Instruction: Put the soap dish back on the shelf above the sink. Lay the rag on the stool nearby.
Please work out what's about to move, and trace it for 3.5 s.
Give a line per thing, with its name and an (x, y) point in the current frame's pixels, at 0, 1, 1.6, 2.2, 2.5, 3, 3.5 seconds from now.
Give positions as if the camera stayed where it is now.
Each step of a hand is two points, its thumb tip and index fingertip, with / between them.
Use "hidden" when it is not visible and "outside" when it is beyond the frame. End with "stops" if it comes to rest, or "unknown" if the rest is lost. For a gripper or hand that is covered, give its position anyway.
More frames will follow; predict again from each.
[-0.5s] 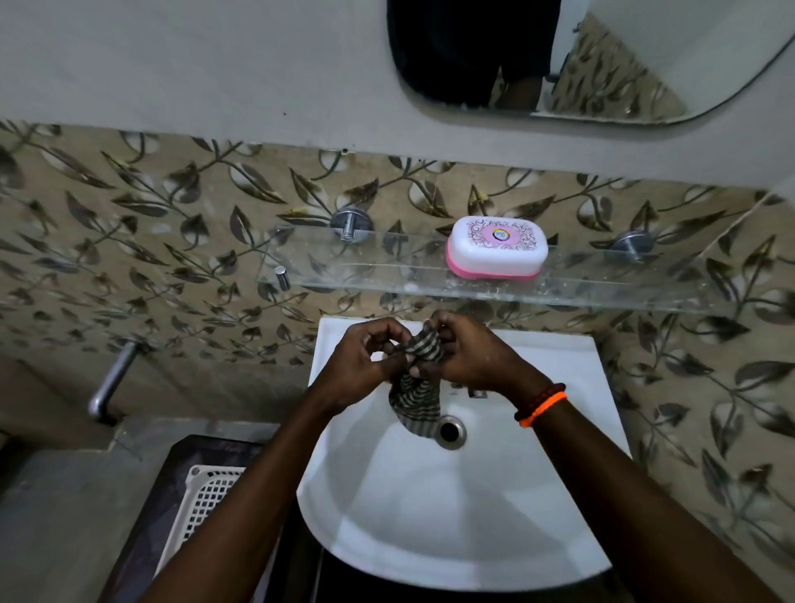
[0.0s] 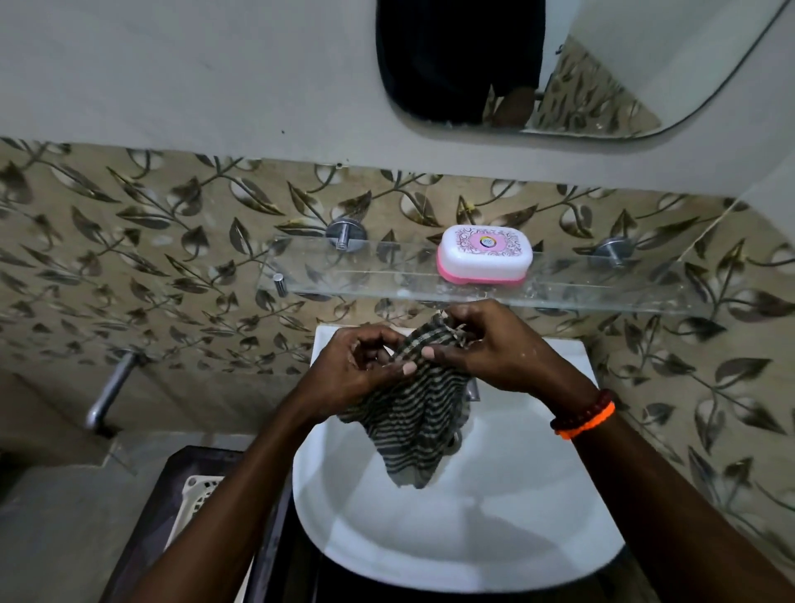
checkered rag: (416, 404) (449, 440) (427, 508) (174, 529) (132, 575) (201, 558) (208, 549)
left hand: (411, 367)/(407, 354) (376, 392)/(373, 386) (356, 531)/(358, 530) outside/(97, 566) outside outside outside
right hand: (424, 349)/(425, 338) (499, 417)/(501, 368) (486, 493)/(465, 494) (209, 453)/(196, 457) (147, 498)/(143, 514) (218, 489)/(214, 493) (218, 487)/(216, 476)

